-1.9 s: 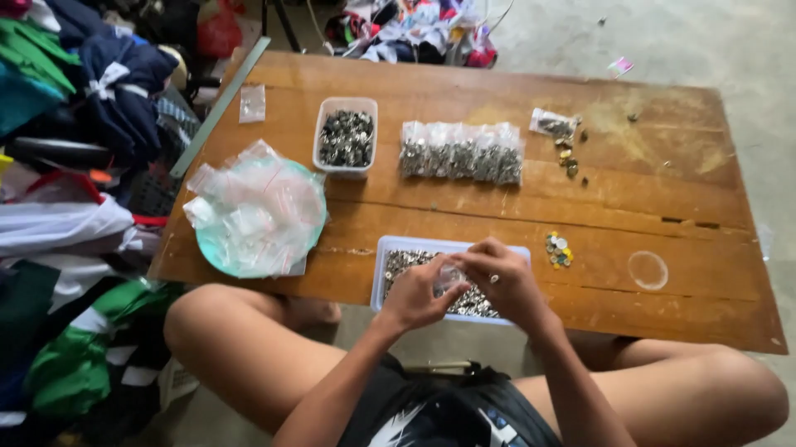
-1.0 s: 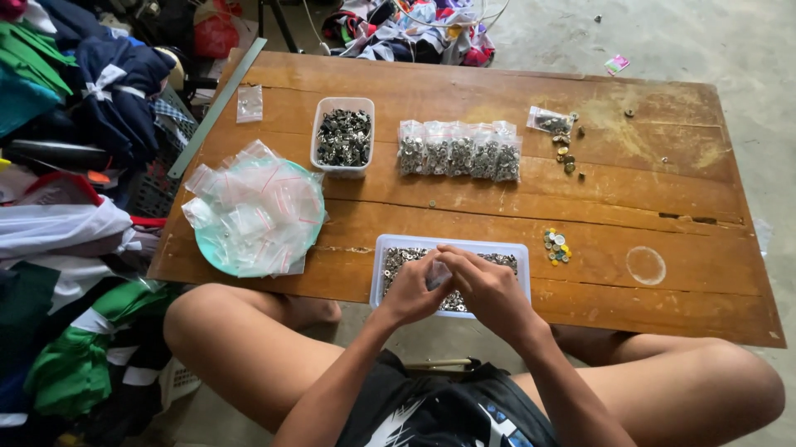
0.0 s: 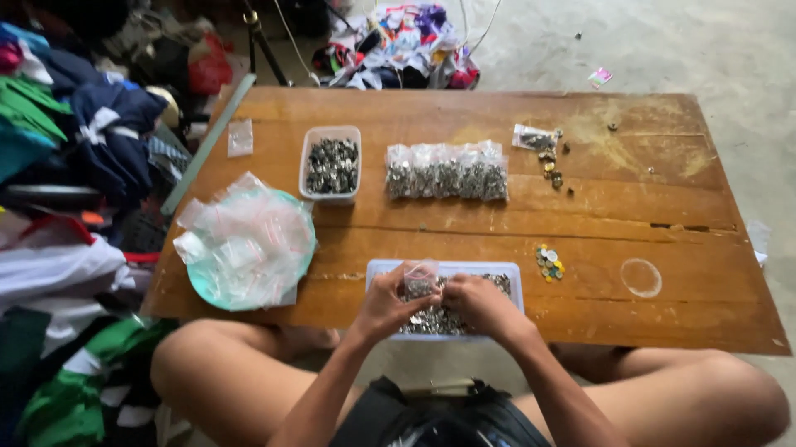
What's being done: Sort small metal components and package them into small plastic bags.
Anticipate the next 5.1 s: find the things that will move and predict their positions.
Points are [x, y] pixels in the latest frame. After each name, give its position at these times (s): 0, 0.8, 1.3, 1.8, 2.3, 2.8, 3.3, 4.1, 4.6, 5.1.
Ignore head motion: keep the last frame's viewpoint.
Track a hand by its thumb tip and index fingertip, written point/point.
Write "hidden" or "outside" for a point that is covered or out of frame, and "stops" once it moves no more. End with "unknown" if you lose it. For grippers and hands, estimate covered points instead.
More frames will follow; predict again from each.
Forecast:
small clear zip bag: [420, 281] [423, 301] [427, 288] [436, 289] [435, 287] [442, 285] [450, 278] [444, 290] [439, 278] [438, 272]
left hand: [443, 302]/[436, 276] [446, 307]/[435, 294] [448, 299]/[438, 284] [455, 303]/[451, 287] [456, 303]/[451, 284] [463, 299]/[454, 283] [472, 290]/[464, 277] [466, 301]/[463, 290] [460, 282]/[453, 278] [462, 272]/[460, 271]
right hand: [448, 299]/[441, 301] [451, 309]/[449, 299] [473, 299]/[466, 298] [459, 304]/[456, 308] [454, 299]/[453, 294] [470, 287]/[460, 276] [477, 272]/[476, 268] [460, 287]/[459, 278] [465, 303]/[458, 288] [461, 305]/[452, 303]

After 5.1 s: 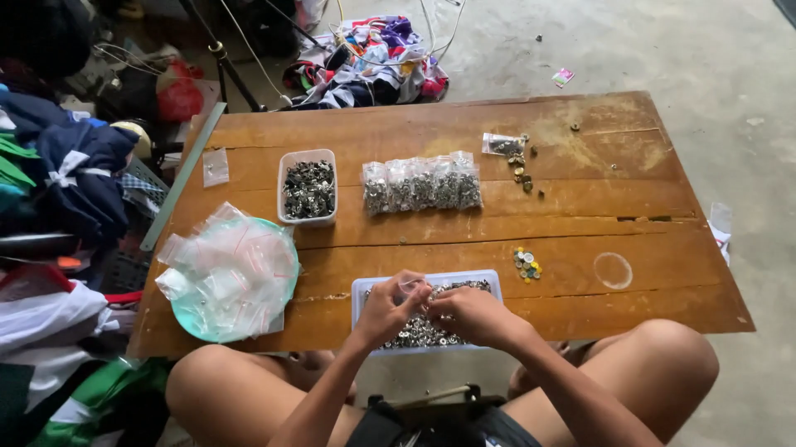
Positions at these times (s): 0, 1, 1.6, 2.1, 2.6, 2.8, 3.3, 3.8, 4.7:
small clear zip bag: [409, 292] [420, 305] [417, 299] [400, 289] [405, 293] [409, 297] [424, 307] [427, 313] [417, 300]
left hand: [433, 289]/[432, 288] [445, 303]/[440, 307] [436, 306]/[436, 301] [424, 286]/[421, 291] [425, 287]/[431, 287] [425, 291]/[432, 285] [443, 309]/[435, 301] [445, 322]/[431, 306] [444, 305]/[434, 298]
right hand: [438, 320]/[430, 319] [429, 305]/[424, 300] [438, 289]/[437, 286] [442, 310]/[435, 301] [445, 308]/[430, 304] [442, 307]/[435, 308] [439, 293]/[427, 285] [436, 303]/[424, 301] [433, 292]/[419, 294]

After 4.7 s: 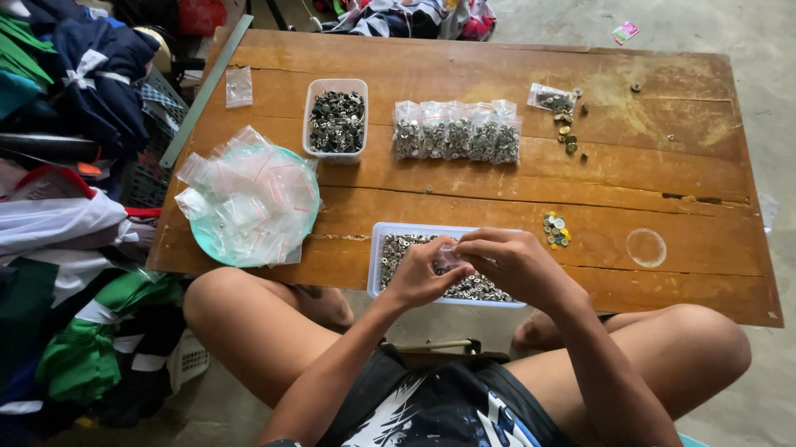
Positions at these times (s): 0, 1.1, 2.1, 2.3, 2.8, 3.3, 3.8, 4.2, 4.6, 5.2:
small clear zip bag: [446, 260] [427, 242] [427, 252] [431, 255] [437, 264] [447, 265] stops
left hand: [475, 268]/[465, 260] [455, 254]/[448, 236] [449, 250]/[448, 248] [461, 265]/[446, 249] [461, 269]/[452, 261] [464, 272]/[458, 264] [470, 272]/[455, 269] [469, 272]/[457, 268] [470, 276]/[453, 271] [470, 276]/[459, 269]
right hand: [469, 253]/[453, 253] [459, 281]/[460, 251] [466, 270]/[451, 268] [468, 266]/[459, 267] [469, 265]/[461, 263] [468, 254]/[462, 243] [460, 261]/[447, 252] [461, 260]/[450, 258] [461, 260]/[449, 258] [468, 255]/[455, 254]

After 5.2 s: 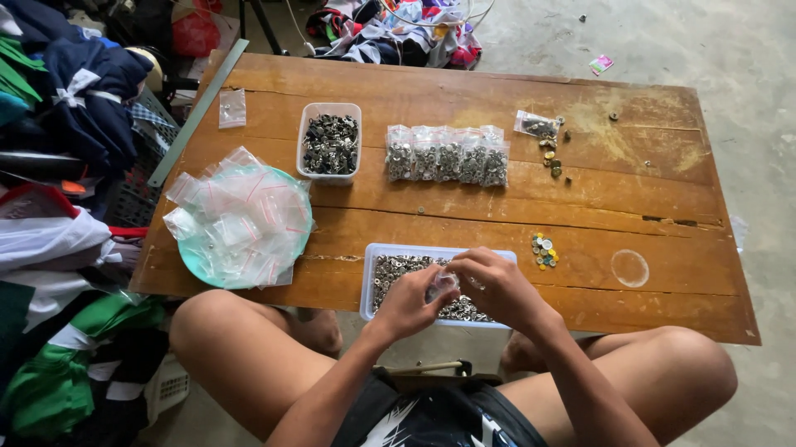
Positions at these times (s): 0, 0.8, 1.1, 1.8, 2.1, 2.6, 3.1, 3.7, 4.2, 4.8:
small clear zip bag: [442, 284] [418, 271] [420, 273] [431, 281] [434, 283] [431, 280] [424, 276] [417, 272] [418, 276] [431, 285]
left hand: [460, 294]/[449, 287] [439, 269]/[431, 268] [441, 273]/[433, 271] [447, 289]/[443, 279] [449, 290]/[442, 280] [447, 289]/[441, 278] [443, 278]/[436, 274] [439, 271]/[430, 267] [439, 273]/[431, 273] [447, 288]/[439, 280]
right hand: [457, 273]/[445, 272] [440, 288]/[439, 290] [461, 281]/[452, 287] [453, 278]/[436, 274] [452, 279]/[439, 275] [444, 278]/[439, 273] [454, 277]/[449, 272] [431, 289]/[439, 288] [448, 284]/[445, 282] [460, 278]/[444, 267]

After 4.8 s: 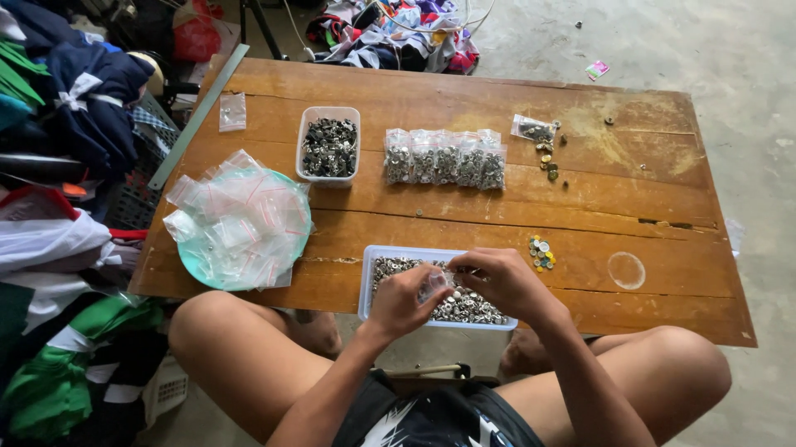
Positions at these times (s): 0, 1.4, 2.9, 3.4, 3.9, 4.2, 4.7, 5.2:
right hand: [463, 279]/[447, 268] [443, 292]/[449, 291] [454, 277]/[444, 263] [451, 287]/[449, 291] [448, 286]/[450, 284] [452, 281]/[449, 275] [452, 286]/[443, 272] [455, 284]/[439, 279]

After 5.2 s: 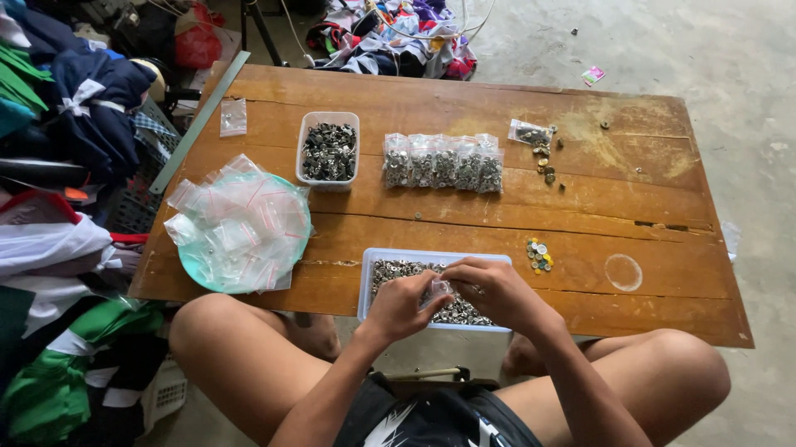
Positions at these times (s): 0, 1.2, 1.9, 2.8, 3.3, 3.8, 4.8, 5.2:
small clear zip bag: [437, 292] [434, 291] [434, 291] [418, 263] [414, 266] [416, 273] [426, 285] [431, 288]
left hand: [447, 300]/[441, 286] [449, 296]/[442, 286] [449, 295]/[443, 285] [435, 280]/[427, 252] [440, 273]/[431, 257] [443, 283]/[428, 266] [443, 282]/[436, 285] [448, 291]/[440, 288]
right hand: [453, 284]/[437, 279] [450, 284]/[438, 276] [449, 283]/[435, 276] [434, 315]/[432, 288] [444, 288]/[439, 285] [450, 287]/[451, 290] [459, 288]/[453, 285] [458, 277]/[449, 273]

